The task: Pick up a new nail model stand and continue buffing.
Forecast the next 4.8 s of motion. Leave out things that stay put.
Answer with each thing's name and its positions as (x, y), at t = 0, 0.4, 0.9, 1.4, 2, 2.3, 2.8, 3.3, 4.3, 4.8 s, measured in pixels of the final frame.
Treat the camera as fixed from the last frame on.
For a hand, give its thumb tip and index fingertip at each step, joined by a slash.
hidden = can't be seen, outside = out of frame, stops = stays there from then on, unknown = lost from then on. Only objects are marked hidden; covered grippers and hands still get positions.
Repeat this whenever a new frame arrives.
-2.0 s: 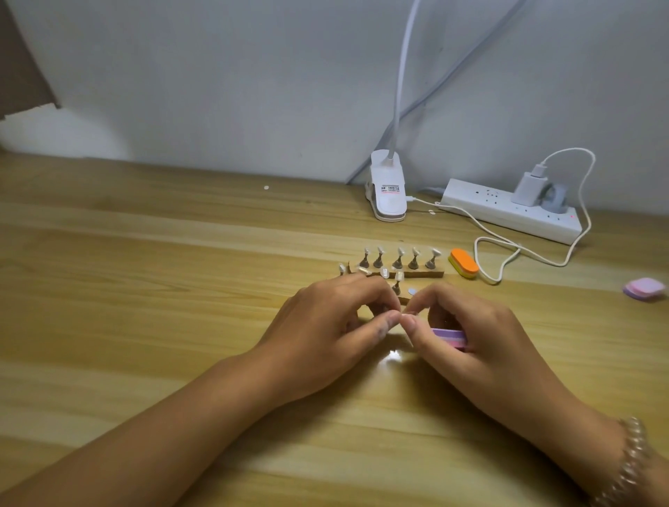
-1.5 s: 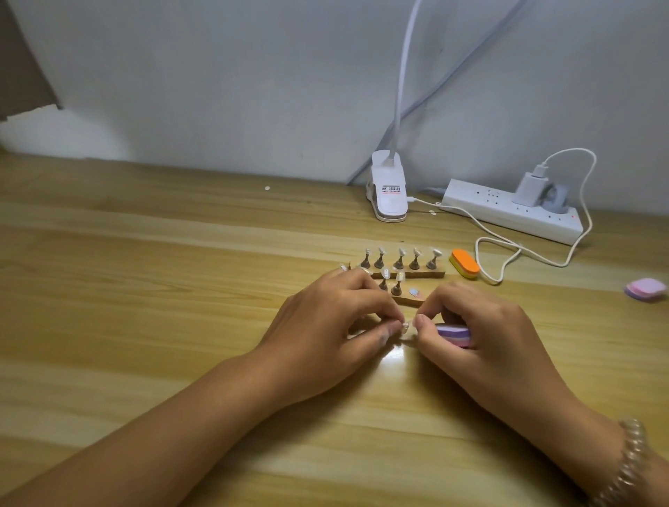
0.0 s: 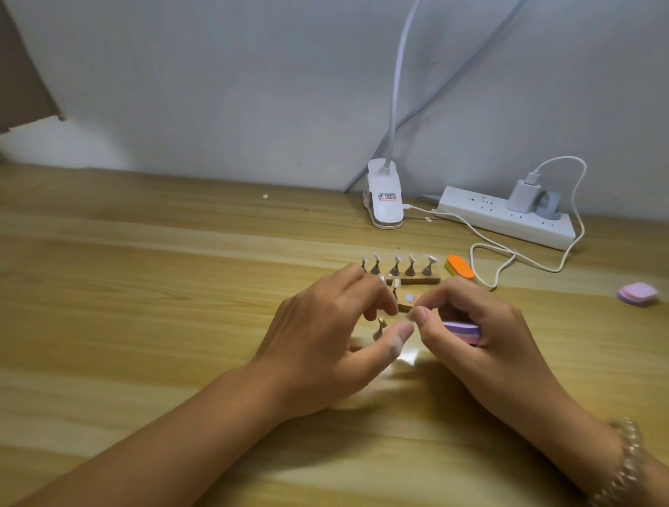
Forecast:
pink and purple nail buffer block: (462, 332) (433, 314) (423, 298) (409, 308) (431, 293) (420, 311) (416, 304) (421, 317) (418, 320) (422, 311)
translucent false nail tip: (410, 315) (405, 311) (408, 318) (408, 315) (408, 310) (409, 315) hidden hidden (405, 300) hidden
left hand: (410, 326)/(395, 313) (398, 315)/(398, 319) (403, 324)/(401, 330) (408, 328)/(404, 335) (403, 321)/(404, 326) (410, 322)/(403, 338) (404, 316)/(409, 329) (401, 314)/(394, 335) (405, 300)/(401, 331) (419, 319)/(410, 344)
right hand: (415, 313)/(413, 322) (439, 297)/(419, 320) (425, 308)/(407, 288) (415, 315)/(409, 304) (438, 275)/(423, 294) (426, 301)/(405, 322) (419, 295)/(405, 323) (428, 304)/(406, 312) (423, 289)/(412, 308) (422, 281)/(415, 305)

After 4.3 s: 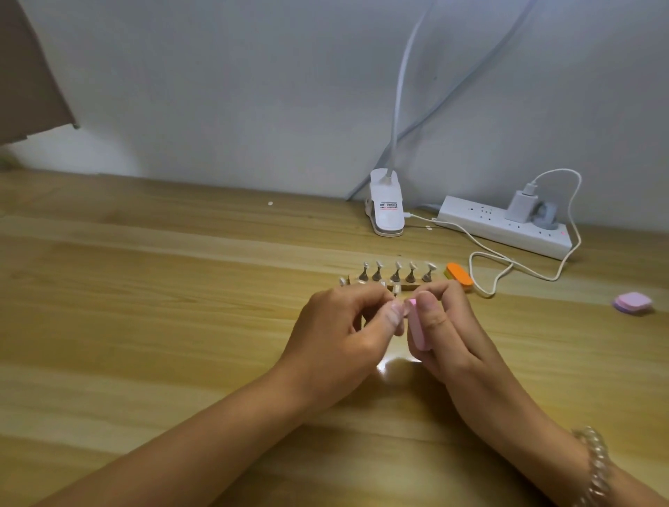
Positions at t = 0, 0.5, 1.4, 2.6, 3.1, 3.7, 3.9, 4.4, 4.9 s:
pink and purple nail buffer block: (417, 324) (421, 316) (422, 321) (450, 328) (447, 344) (450, 347) (449, 345) (445, 346) (439, 351)
translucent false nail tip: (405, 305) hidden hidden (404, 304) (394, 318) (399, 317) (398, 318) (397, 323) (389, 330)
left hand: (405, 305)/(401, 335) (418, 323)/(409, 347) (419, 332)/(410, 354) (402, 314)/(406, 314) (388, 319)/(395, 311) (395, 315)/(392, 309) (395, 317)/(389, 314) (383, 332)/(378, 321) (386, 340)/(399, 320)
right hand: (422, 295)/(412, 313) (421, 287)/(414, 311) (419, 291)/(414, 318) (403, 310)/(405, 305) (394, 334)/(397, 329) (392, 338)/(402, 323) (391, 337)/(400, 320) (392, 341)/(398, 324) (389, 349)/(388, 332)

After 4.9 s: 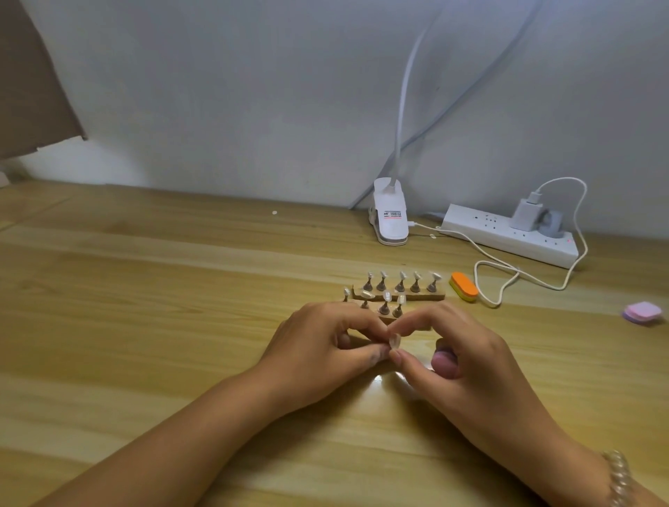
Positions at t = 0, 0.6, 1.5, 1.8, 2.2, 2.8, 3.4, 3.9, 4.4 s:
pink and purple nail buffer block: (445, 364) (442, 364) (441, 363) (439, 363) (436, 363) (445, 361) (441, 367) (442, 357) (426, 350)
left hand: (391, 352)/(404, 332) (390, 350)/(402, 339) (389, 353)/(401, 337) (390, 353)/(403, 337) (389, 352)/(400, 353) (391, 346)/(396, 342) (391, 346)/(392, 348) (386, 339)/(393, 339) (385, 334)/(401, 335)
right hand: (394, 361)/(393, 344) (394, 363)/(388, 336) (391, 360)/(403, 330) (390, 359)/(404, 331) (389, 356)/(397, 330) (390, 355)/(396, 341) (391, 364)/(393, 335) (422, 382)/(413, 329) (414, 370)/(420, 329)

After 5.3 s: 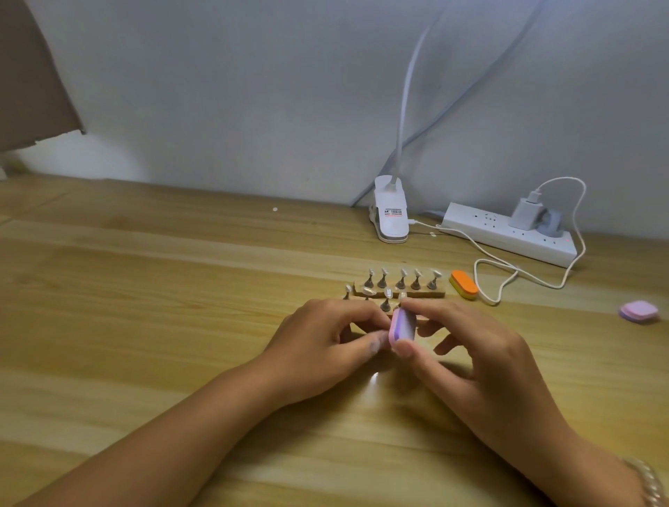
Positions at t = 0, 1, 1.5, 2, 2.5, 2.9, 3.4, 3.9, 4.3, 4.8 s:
left hand: (387, 338)/(396, 341) (388, 328)/(400, 336) (383, 324)/(397, 335) (385, 324)/(395, 337) (385, 328)/(400, 337) (389, 327)/(400, 341) (389, 328)/(399, 337) (387, 331)/(400, 340) (394, 330)/(401, 341) (390, 343)/(404, 347)
right hand: (394, 342)/(398, 305) (402, 328)/(411, 314) (389, 344)/(406, 310) (386, 353)/(403, 318) (388, 345)/(403, 312) (408, 326)/(404, 298) (399, 339)/(412, 305) (395, 340)/(404, 319) (400, 327)/(410, 312) (395, 360)/(406, 332)

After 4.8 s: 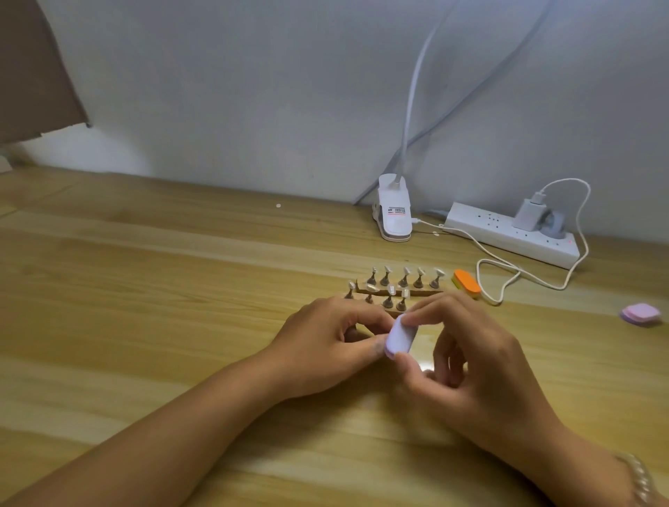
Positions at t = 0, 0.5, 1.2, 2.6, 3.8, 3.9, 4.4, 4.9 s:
pink and purple nail buffer block: (400, 337) (426, 315) (415, 320) (421, 315) (407, 333) (431, 313) (402, 338) (402, 336)
small metal nail stand: hidden (400, 337) hidden (392, 320) (393, 328) stops
translucent false nail tip: hidden (405, 332) (398, 326) (396, 315) (397, 324) stops
left hand: (393, 340)/(406, 345) (397, 337)/(407, 338) (393, 328)/(407, 337) (391, 327)/(398, 321) (394, 323)/(396, 335) (389, 322)/(395, 331) (392, 330)/(401, 334) (394, 333)/(402, 340)
right hand: (398, 358)/(409, 330) (424, 327)/(432, 304) (408, 339)/(420, 313) (411, 341)/(425, 308) (407, 359)/(412, 321) (420, 338)/(434, 305) (402, 361)/(407, 323) (401, 359)/(407, 324)

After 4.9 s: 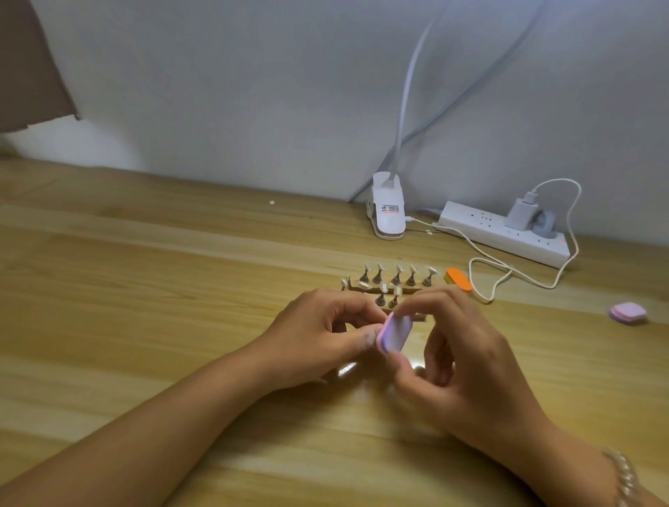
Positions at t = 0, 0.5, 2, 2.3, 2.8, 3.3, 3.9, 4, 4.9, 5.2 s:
pink and purple nail buffer block: (394, 332) (410, 313) (417, 308) (392, 329) (449, 308) (402, 311) (399, 335) (409, 319) (401, 325) (410, 317)
left hand: (386, 330)/(394, 337) (391, 323)/(392, 334) (384, 329)/(389, 329) (378, 331)/(390, 331) (389, 330)/(390, 332) (378, 317)/(389, 321) (384, 333)/(392, 340) (386, 331)/(394, 337) (381, 320)/(392, 329) (382, 316)/(391, 327)
right hand: (393, 355)/(398, 321) (403, 334)/(407, 303) (410, 318)/(415, 297) (390, 346)/(392, 314) (419, 317)/(437, 301) (402, 327)/(391, 286) (374, 357)/(407, 321) (389, 335)/(419, 309) (379, 350)/(403, 307) (395, 344)/(418, 303)

